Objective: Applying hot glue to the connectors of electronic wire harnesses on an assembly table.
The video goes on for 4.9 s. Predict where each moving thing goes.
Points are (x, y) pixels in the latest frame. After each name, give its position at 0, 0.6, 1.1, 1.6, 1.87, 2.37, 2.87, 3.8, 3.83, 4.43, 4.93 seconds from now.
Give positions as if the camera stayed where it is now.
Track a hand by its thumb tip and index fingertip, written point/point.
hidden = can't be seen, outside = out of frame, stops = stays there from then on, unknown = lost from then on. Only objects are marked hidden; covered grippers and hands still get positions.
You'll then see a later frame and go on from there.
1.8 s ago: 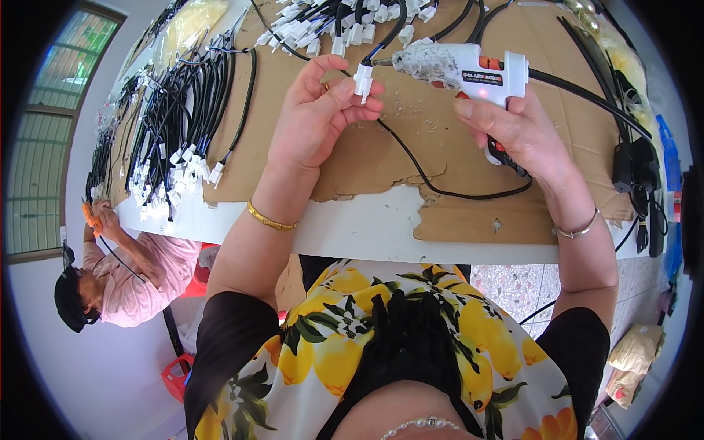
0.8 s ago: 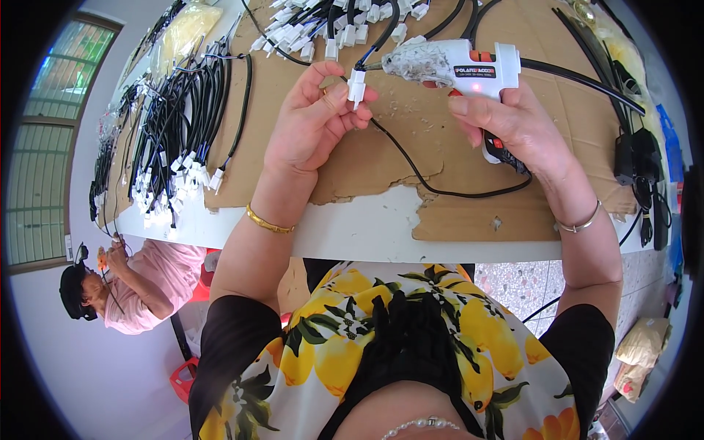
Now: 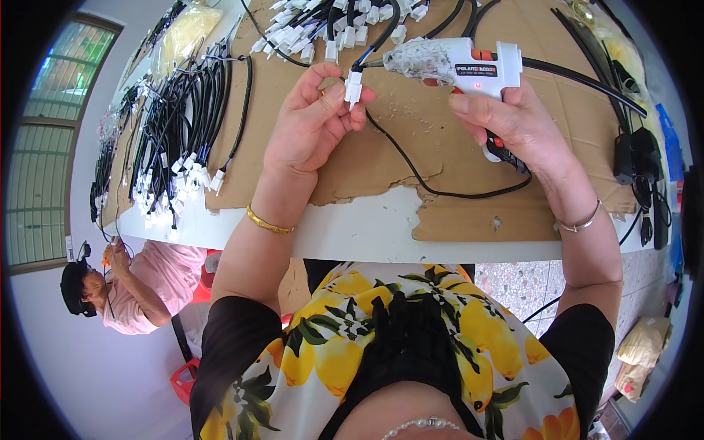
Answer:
white hot glue gun: (470, 66) (480, 57) (492, 34) (486, 35) (480, 37) (484, 40) (481, 42) (481, 40) (482, 38) (478, 44) (470, 38)
black wire harness with white connector: (388, 31) (380, 21) (330, 45) (280, 76) (255, 95) (257, 112) (254, 110) (248, 103) stops
left hand: (337, 89)/(339, 68) (331, 79)/(323, 62) outside unknown
right hand: (451, 101)/(435, 87) (465, 90)/(443, 84) (494, 54)/(454, 41) (489, 54)/(450, 42) (488, 57)/(450, 46) (489, 58)/(452, 49) (485, 60)/(450, 52) (485, 57)/(450, 50) (487, 56)/(453, 50) (474, 61)/(446, 56) (461, 52)/(437, 52)

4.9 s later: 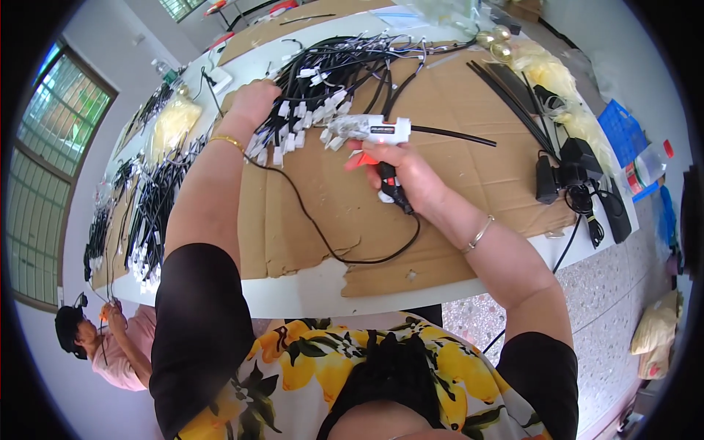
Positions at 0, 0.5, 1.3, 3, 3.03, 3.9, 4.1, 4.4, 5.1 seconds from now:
white hot glue gun: (375, 129) (407, 112) (407, 100) (440, 95) (442, 92) (439, 95) (440, 153) (438, 150) (432, 144)
black wire harness with white connector: hidden hidden (325, 164) (293, 147) (295, 141) (297, 144) hidden hidden hidden
left hand: (265, 94)/(271, 94) (268, 97)/(269, 101) (283, 196)/(276, 181) (293, 162)/(303, 147) (298, 161)/(305, 143) (299, 164)/(296, 147) (300, 156)/(295, 135) (306, 159)/(298, 139) (307, 158)/(300, 136)
right hand: (366, 144)/(353, 146) (395, 117)/(382, 119) (394, 106)/(380, 107) (428, 96)/(416, 96) (428, 97)/(416, 96) (422, 98)/(408, 100) (420, 95)/(405, 104) unknown

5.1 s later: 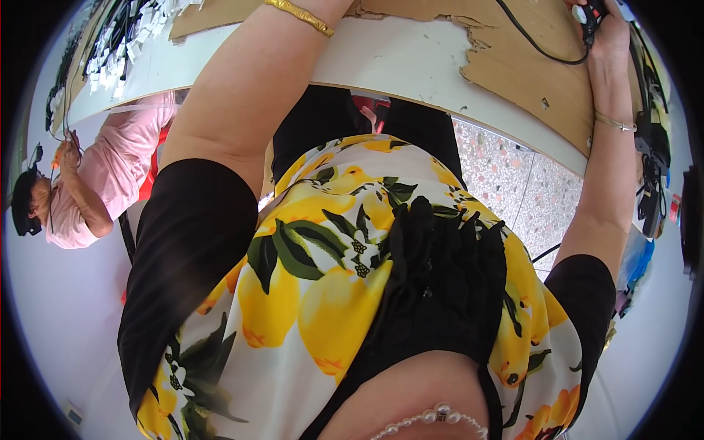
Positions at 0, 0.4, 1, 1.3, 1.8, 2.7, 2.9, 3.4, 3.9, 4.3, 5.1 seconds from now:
white hot glue gun: (593, 13) (589, 17) (580, 13) hidden hidden outside outside outside (584, 0) (593, 7) (602, 16)

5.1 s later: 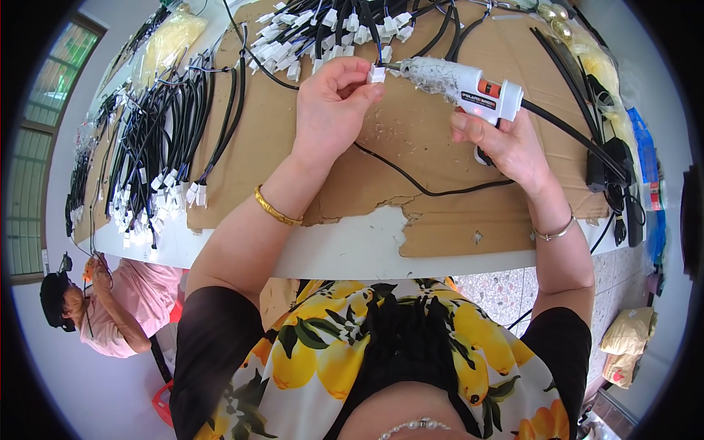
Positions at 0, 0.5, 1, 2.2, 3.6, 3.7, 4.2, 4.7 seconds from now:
black wire harness with white connector: (371, 23) (370, 25) (368, 27) (400, 26) (416, 24) (422, 26) (433, 36) (435, 42)

